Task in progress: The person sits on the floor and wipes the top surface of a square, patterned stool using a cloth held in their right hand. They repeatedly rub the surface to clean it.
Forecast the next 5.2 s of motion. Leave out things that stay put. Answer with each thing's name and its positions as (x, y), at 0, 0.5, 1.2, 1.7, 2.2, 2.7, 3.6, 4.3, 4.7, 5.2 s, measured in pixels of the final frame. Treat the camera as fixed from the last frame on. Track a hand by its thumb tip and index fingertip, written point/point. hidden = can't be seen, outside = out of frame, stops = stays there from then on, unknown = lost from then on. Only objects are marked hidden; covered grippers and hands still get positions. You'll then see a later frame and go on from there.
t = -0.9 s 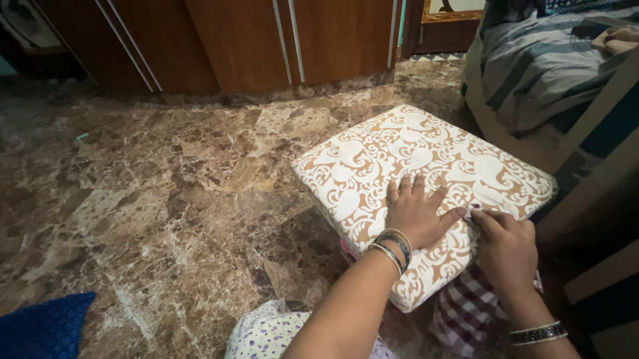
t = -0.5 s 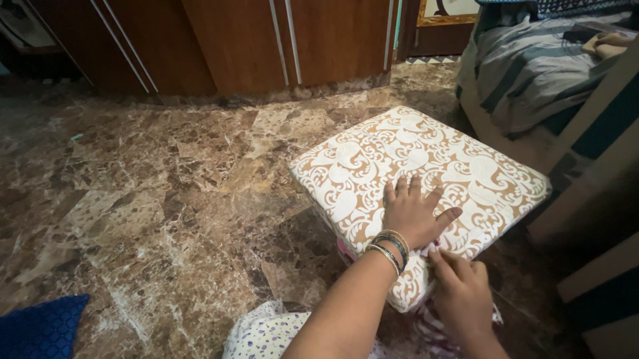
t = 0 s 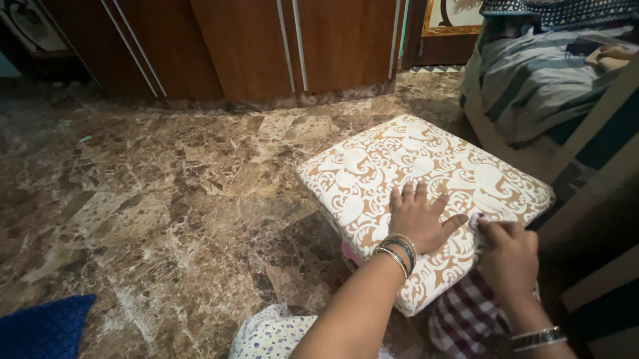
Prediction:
purple and white checkered cloth: (463, 309) (433, 333) (425, 329) (428, 324) (436, 317) (428, 323) (433, 315) (447, 320) (442, 327) (452, 325)
right hand: (489, 236)/(479, 223) (447, 291)/(437, 267) (443, 297)/(442, 280) (447, 289)/(453, 281) (463, 278)/(474, 269) (452, 288)/(462, 280) (466, 281)/(478, 271) (467, 267)/(461, 247) (447, 286)/(434, 260) (459, 274)/(454, 253)

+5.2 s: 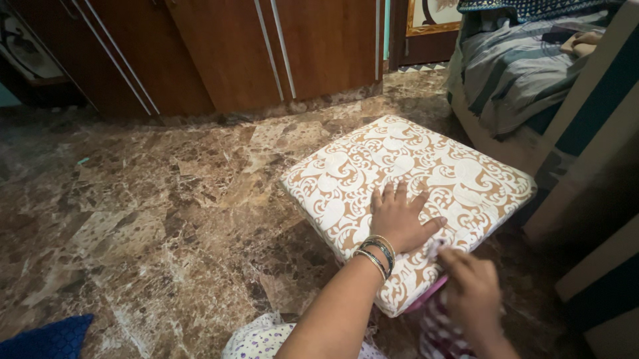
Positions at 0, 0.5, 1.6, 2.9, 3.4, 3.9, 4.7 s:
purple and white checkered cloth: (439, 325) (442, 322) (403, 329) (423, 328) (421, 335) (423, 335) (426, 337)
right hand: (446, 272)/(438, 252) (456, 267)/(454, 246) (426, 295)/(435, 287) (432, 280)/(422, 259) (426, 291)/(413, 266) stops

